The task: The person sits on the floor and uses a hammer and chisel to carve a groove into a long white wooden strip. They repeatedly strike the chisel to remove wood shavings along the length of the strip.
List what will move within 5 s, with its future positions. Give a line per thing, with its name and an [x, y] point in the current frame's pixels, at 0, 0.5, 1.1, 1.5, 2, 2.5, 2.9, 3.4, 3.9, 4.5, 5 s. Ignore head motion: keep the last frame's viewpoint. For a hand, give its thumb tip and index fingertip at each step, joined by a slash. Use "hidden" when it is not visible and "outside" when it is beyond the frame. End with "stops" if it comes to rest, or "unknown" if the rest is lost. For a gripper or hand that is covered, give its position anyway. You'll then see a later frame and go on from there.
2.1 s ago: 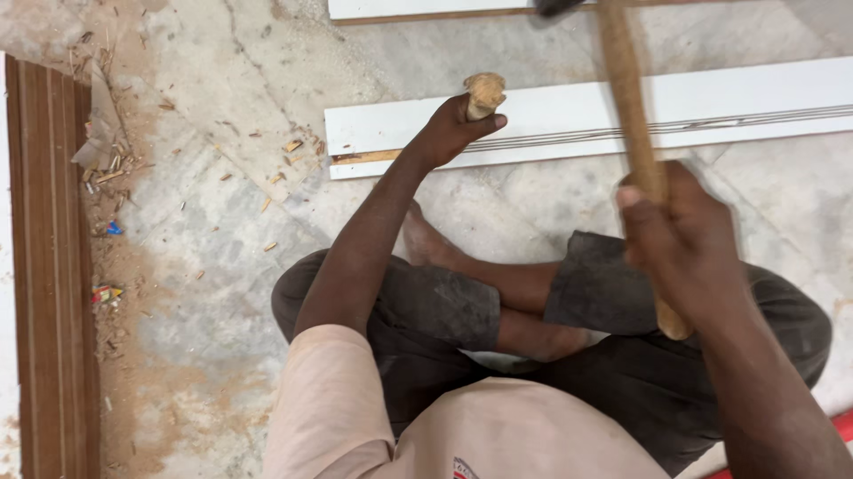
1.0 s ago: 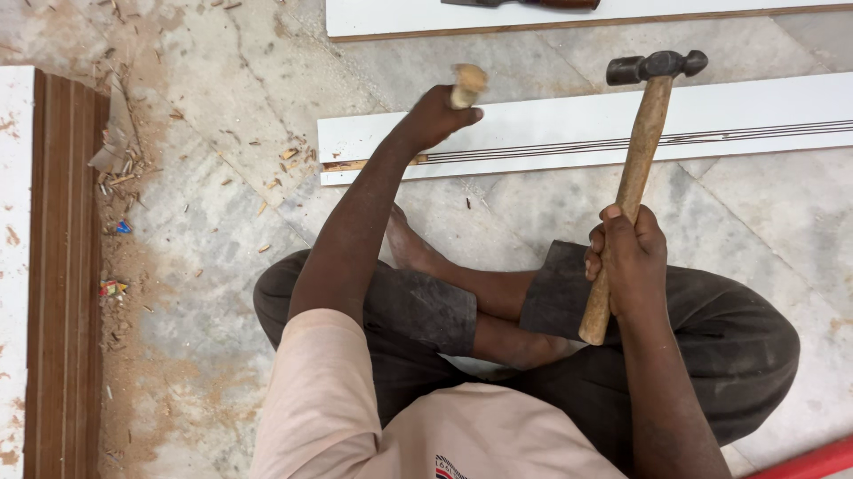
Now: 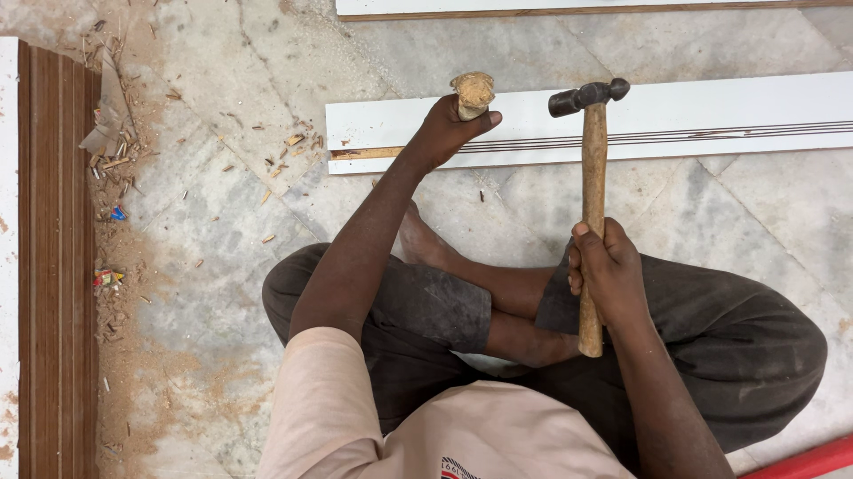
ball-peen hammer with wooden handle: [593, 193] [601, 157] [611, 145] [648, 171] [643, 171] [628, 191] [572, 221] [621, 196] [587, 187] [649, 181] [603, 215]
narrow chisel with pale handle and green collar: [462, 117] [453, 128] [462, 130] [505, 151] [497, 135] [498, 137] [469, 142] [499, 133] [491, 121] [506, 134] [499, 142]
left hand: [498, 116]/[491, 112] [490, 130]/[482, 130] [494, 136]/[485, 136] [526, 157]/[524, 143] [526, 139]/[517, 127] [523, 144]/[518, 129] [495, 145]/[492, 131] [528, 136]/[521, 121] [522, 120]/[514, 84] [533, 137]/[528, 119] [525, 147]/[525, 129]
right hand: [579, 222]/[575, 243] [587, 239]/[591, 244] [577, 221]/[588, 221] [623, 210]/[618, 224] [625, 214]/[619, 229] [612, 226]/[602, 234] [561, 239]/[557, 256] [604, 222]/[596, 239] [569, 226]/[570, 238] [614, 223]/[608, 234] [588, 231]/[586, 252]

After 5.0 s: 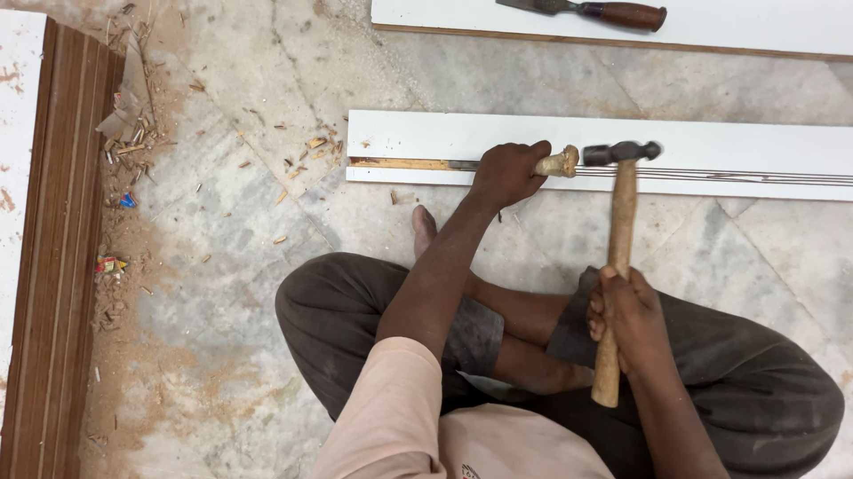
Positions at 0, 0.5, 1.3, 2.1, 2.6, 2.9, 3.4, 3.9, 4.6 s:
ball-peen hammer with wooden handle: [620, 250] [688, 234] [646, 233] [623, 237] [612, 246] [606, 254] [634, 244] [613, 208] [522, 129]
narrow chisel with pale handle and green collar: [517, 165] [516, 160] [497, 156] [507, 157] [503, 160] [503, 163] [487, 154] [480, 145] [407, 157]
left hand: [542, 172]/[544, 155] [539, 165]/[537, 149] [521, 167]/[519, 150] [534, 160]/[529, 146] [532, 165]/[525, 155] [529, 168]/[524, 158] [514, 164]/[512, 150] [499, 155]/[510, 139] [430, 170]/[437, 148]
right hand: [605, 265]/[600, 284] [661, 260]/[647, 275] [625, 260]/[612, 273] [593, 267]/[588, 273] [597, 266]/[590, 281] [591, 273]/[584, 287] [615, 261]/[604, 273] [601, 207]/[593, 216] [470, 165]/[490, 136]

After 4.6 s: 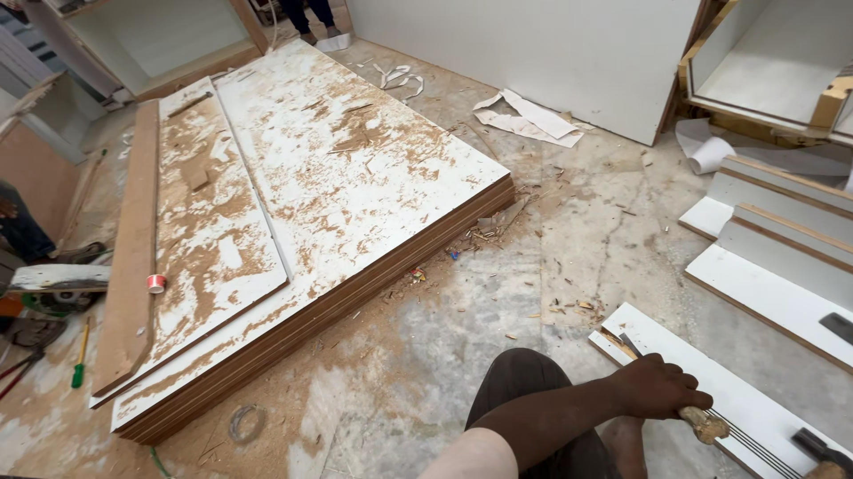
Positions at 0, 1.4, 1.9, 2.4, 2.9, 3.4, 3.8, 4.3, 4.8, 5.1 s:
ball-peen hammer with wooden handle: [826, 460] outside outside outside outside outside outside outside outside outside
narrow chisel with pale handle and green collar: [666, 392] [670, 402] outside outside outside outside [786, 478] [789, 478] outside outside
left hand: [682, 419]/[704, 408] [686, 420]/[698, 410] outside/[823, 473] [732, 466]/[796, 400] [712, 455]/[768, 401] [669, 416]/[702, 385] [643, 398]/[649, 384] [640, 395]/[643, 379] [640, 386]/[632, 352] [593, 343]/[599, 333]
right hand: [730, 453]/[772, 449] [673, 455]/[717, 423] outside outside outside outside outside outside outside outside

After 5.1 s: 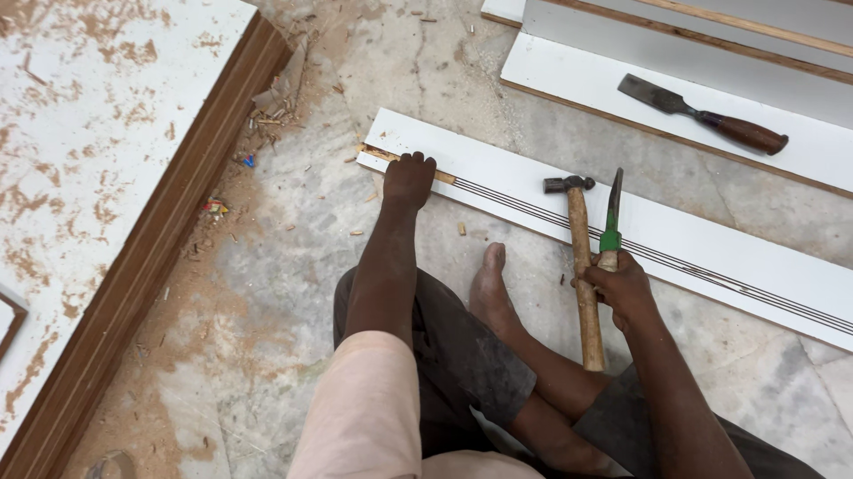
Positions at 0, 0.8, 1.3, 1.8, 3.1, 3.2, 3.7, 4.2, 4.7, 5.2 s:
ball-peen hammer with wooden handle: [582, 263] [605, 263] [600, 263] [592, 263] [594, 277] [598, 277] [631, 259] [621, 255] [583, 276] [585, 283]
narrow chisel with pale handle and green collar: [610, 236] [635, 237] [630, 240] [617, 241] [642, 263] [649, 259] [684, 247] [669, 243] [630, 268] [629, 277]
left hand: [423, 183]/[425, 171] [463, 181]/[451, 145] [430, 176]/[404, 157] [425, 161]/[399, 152] [493, 233]/[524, 165] [494, 233]/[522, 163] [547, 237]/[568, 168] [546, 247]/[561, 180] [529, 244]/[545, 189] [563, 300]/[601, 277]
right hand: [583, 272]/[594, 259] [603, 270]/[610, 259] [595, 271]/[608, 261] [588, 273]/[596, 262] [602, 282]/[613, 283] [607, 280]/[619, 279] [636, 270]/[651, 264] [625, 266]/[636, 260] [590, 281]/[600, 280] [592, 286]/[598, 288]

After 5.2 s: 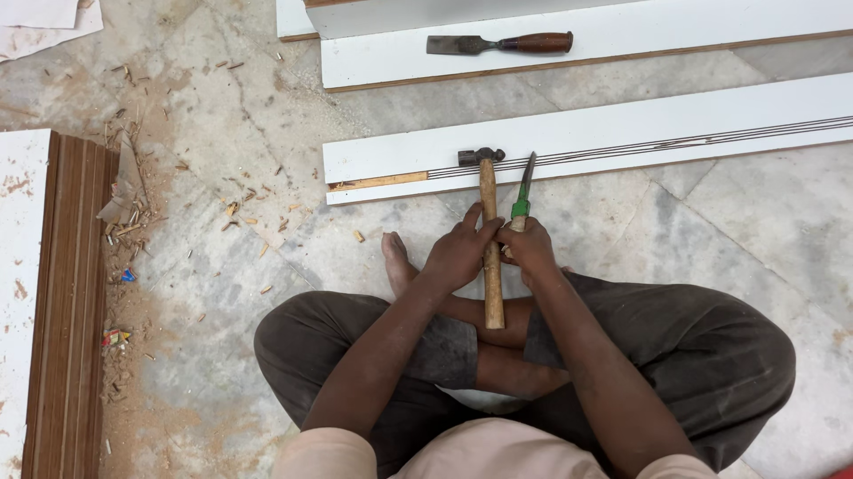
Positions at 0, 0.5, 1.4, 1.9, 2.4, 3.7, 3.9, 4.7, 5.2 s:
ball-peen hammer with wooden handle: [490, 229] [500, 234] [514, 230] [513, 231] [513, 232] [542, 190] [639, 130] [555, 202] [619, 183]
narrow chisel with pale handle and green collar: [521, 206] [470, 214] [455, 133] [457, 141] [463, 139] [469, 142] [467, 140] [472, 144] [450, 127]
left hand: [479, 253]/[499, 218] [478, 224]/[497, 202] [478, 128]/[477, 128] [488, 136]/[484, 141] [496, 135]/[490, 139] [499, 145]/[496, 142] [497, 144]/[491, 143] [499, 153]/[493, 143] [483, 129]/[474, 127]
right hand: [497, 229]/[503, 227] [491, 245]/[503, 228] [501, 245]/[502, 240] [499, 248]/[500, 241] [499, 252]/[501, 242] [549, 240]/[567, 210] [619, 227]/[645, 198] [553, 242]/[566, 229] [591, 227]/[597, 216]

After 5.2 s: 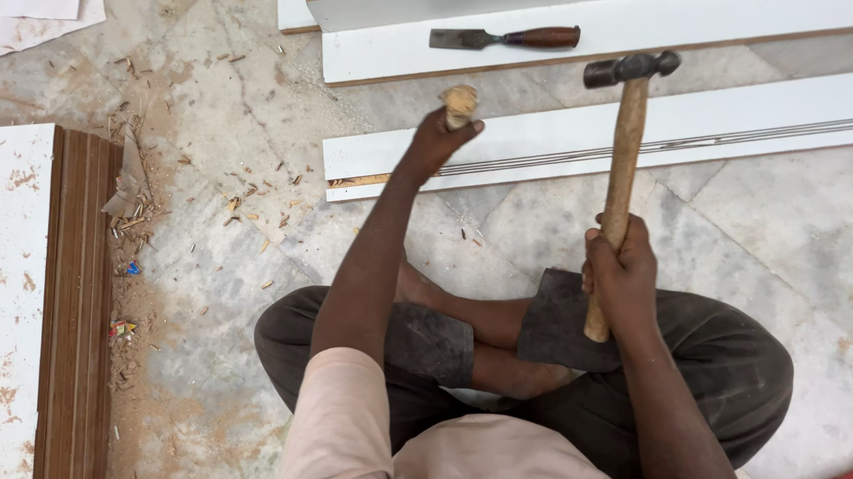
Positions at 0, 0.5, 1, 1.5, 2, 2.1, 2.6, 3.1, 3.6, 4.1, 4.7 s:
ball-peen hammer with wooden handle: [620, 186] [581, 199] [577, 201] [548, 190] [656, 180] [572, 181] [564, 191] [592, 203] [589, 202] [591, 203] [583, 205]
narrow chisel with pale handle and green collar: [450, 125] [464, 136] [467, 134] [469, 136] [469, 136] [465, 127] [476, 143] [473, 147] [471, 129] [481, 133] [482, 137]
left hand: [483, 128]/[475, 125] [496, 137]/[485, 141] [498, 134]/[492, 133] [498, 141]/[493, 140] [499, 136]/[495, 131] [498, 135]/[492, 128] [502, 144]/[497, 129] [499, 162]/[499, 141] [501, 133]/[490, 131] [512, 138]/[502, 140] [514, 140]/[507, 138]
right hand: [591, 231]/[597, 219] [563, 244]/[569, 232] [560, 249]/[568, 233] [556, 237]/[576, 219] [608, 219]/[627, 202] [575, 226]/[591, 214] [558, 237]/[574, 224] [572, 243]/[576, 238] [570, 245]/[573, 237] stops

